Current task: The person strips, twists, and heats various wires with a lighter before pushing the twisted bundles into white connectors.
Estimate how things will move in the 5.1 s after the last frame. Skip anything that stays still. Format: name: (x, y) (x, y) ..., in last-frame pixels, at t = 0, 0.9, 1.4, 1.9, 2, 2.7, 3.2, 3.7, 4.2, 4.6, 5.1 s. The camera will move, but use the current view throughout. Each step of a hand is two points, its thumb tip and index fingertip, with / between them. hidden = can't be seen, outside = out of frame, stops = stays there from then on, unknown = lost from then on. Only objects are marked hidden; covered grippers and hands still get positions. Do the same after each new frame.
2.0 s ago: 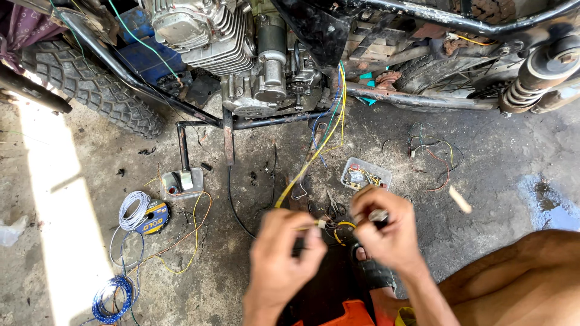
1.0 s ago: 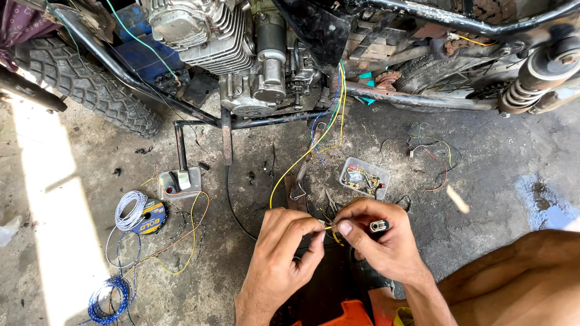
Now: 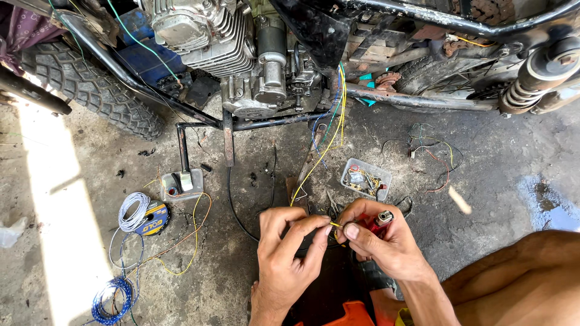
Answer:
long yellow wire: (306, 175) (355, 169) (344, 169) (352, 170) (345, 171) (347, 172) (352, 172) (349, 171) (339, 171) (351, 171) (365, 173)
red lighter: (381, 222) (369, 244) (366, 255) (364, 251) (361, 253) (367, 253) (368, 250) (364, 247) (374, 245) (369, 244) (359, 256)
left hand: (328, 224)/(328, 219) (326, 236)/(326, 234) (328, 234)/(327, 231) (328, 236)/(328, 232) (328, 235)/(327, 232) (330, 236)/(325, 239) (332, 237)/(327, 225) (326, 233)/(324, 231) (266, 221)/(269, 222) (285, 209)/(280, 215) (313, 228)/(317, 229)
right hand: (346, 229)/(342, 229) (338, 232)/(338, 231) (338, 236)/(336, 230) (341, 234)/(341, 229) (342, 233)/(338, 228) (337, 236)/(338, 236) (342, 233)/(340, 231) (331, 235)/(325, 220) (333, 243)/(333, 245) (327, 236)/(333, 239) (324, 239)/(329, 237)

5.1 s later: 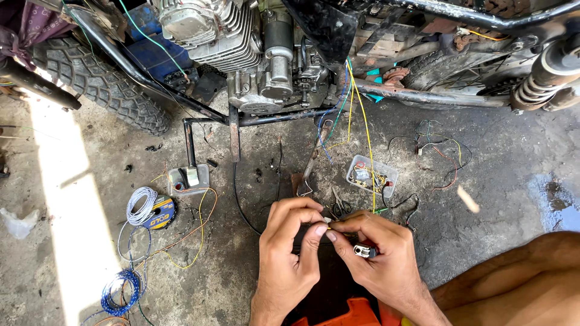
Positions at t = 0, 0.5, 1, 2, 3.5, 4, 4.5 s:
long yellow wire: (372, 168) (373, 167) (370, 166) (358, 156) (362, 146) (360, 153) (358, 148)
red lighter: (364, 251) (370, 250) (363, 252) (384, 231) (398, 216) (387, 216) (385, 221)
left hand: (318, 222)/(322, 223) (233, 212)/(241, 210) (322, 219)/(322, 224) (290, 206)/(303, 214) (356, 201)/(361, 195) (220, 190)/(243, 201) (344, 208)/(345, 200)
right hand: (329, 233)/(333, 232) (336, 232)/(341, 234) (331, 233)/(336, 235) (343, 224)/(342, 226) (354, 209)/(355, 208) (345, 210)/(346, 211) (345, 214)/(344, 212)

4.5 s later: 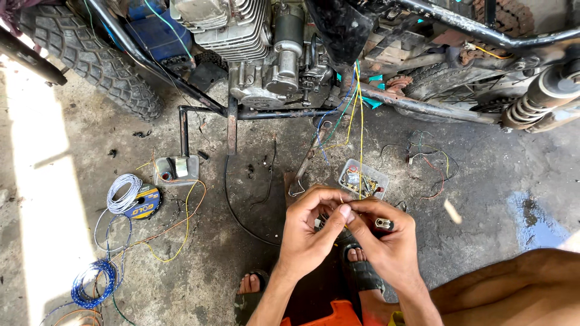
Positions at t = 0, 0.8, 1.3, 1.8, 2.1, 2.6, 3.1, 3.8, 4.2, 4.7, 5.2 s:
long yellow wire: (362, 149) (363, 153) (330, 147) (330, 153) (334, 154) (334, 148) stops
red lighter: (383, 224) (385, 227) (352, 208) (314, 251) stops
long black wire sleeve: (232, 212) (232, 212) (232, 212) (232, 212) (232, 212) (245, 218) (233, 223) (202, 240) (198, 237) (198, 234) (199, 232)
black-handled scissors: (330, 205) (330, 205) (330, 205) (330, 205) (330, 205) (330, 205) (330, 205) (327, 206) (314, 215) (302, 230) (301, 229)
left hand: (348, 208)/(349, 200) (349, 204)/(347, 197) (298, 193)/(298, 188) (318, 227)/(319, 227) (321, 231)/(323, 229) (323, 240)/(325, 236) (326, 230)/(325, 228) (281, 228)/(284, 220) (286, 226)/(289, 218) (286, 220)/(289, 216) (286, 218)/(289, 215)
right hand: (346, 214)/(345, 212) (349, 215)/(349, 211) (338, 210)/(340, 218) (312, 258)/(316, 246) (331, 234)/(331, 230) (351, 228)/(357, 234) (326, 211)/(326, 217) (328, 217)/(337, 214) (313, 227)/(320, 225) (300, 234)/(304, 243) (299, 235)/(305, 240)

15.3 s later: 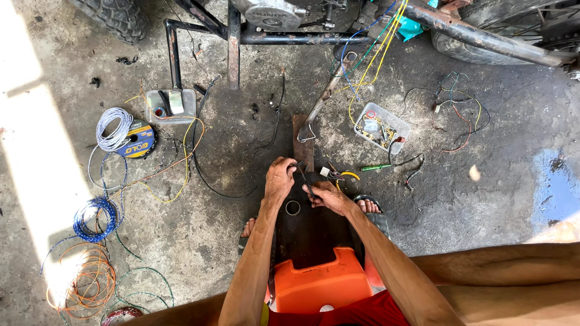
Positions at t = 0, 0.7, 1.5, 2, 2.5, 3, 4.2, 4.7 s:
black-handled scissors: (307, 184) (306, 182) (306, 183) (306, 183) (307, 184) (308, 184) (304, 186) (293, 193)
left hand: (294, 168)/(296, 164) (293, 167)/(293, 158) (294, 168)/(294, 159) (294, 169)/(293, 165) (293, 170)/(294, 158) (293, 169)/(296, 159) (290, 167)/(289, 157) (266, 155)/(257, 147)
right hand: (304, 187)/(309, 194) (303, 186)/(307, 193) (303, 189)/(309, 195) (303, 188)/(308, 195) (305, 189)/(309, 195) (305, 188)/(309, 195) (301, 193)/(308, 198) (295, 204)/(300, 208)

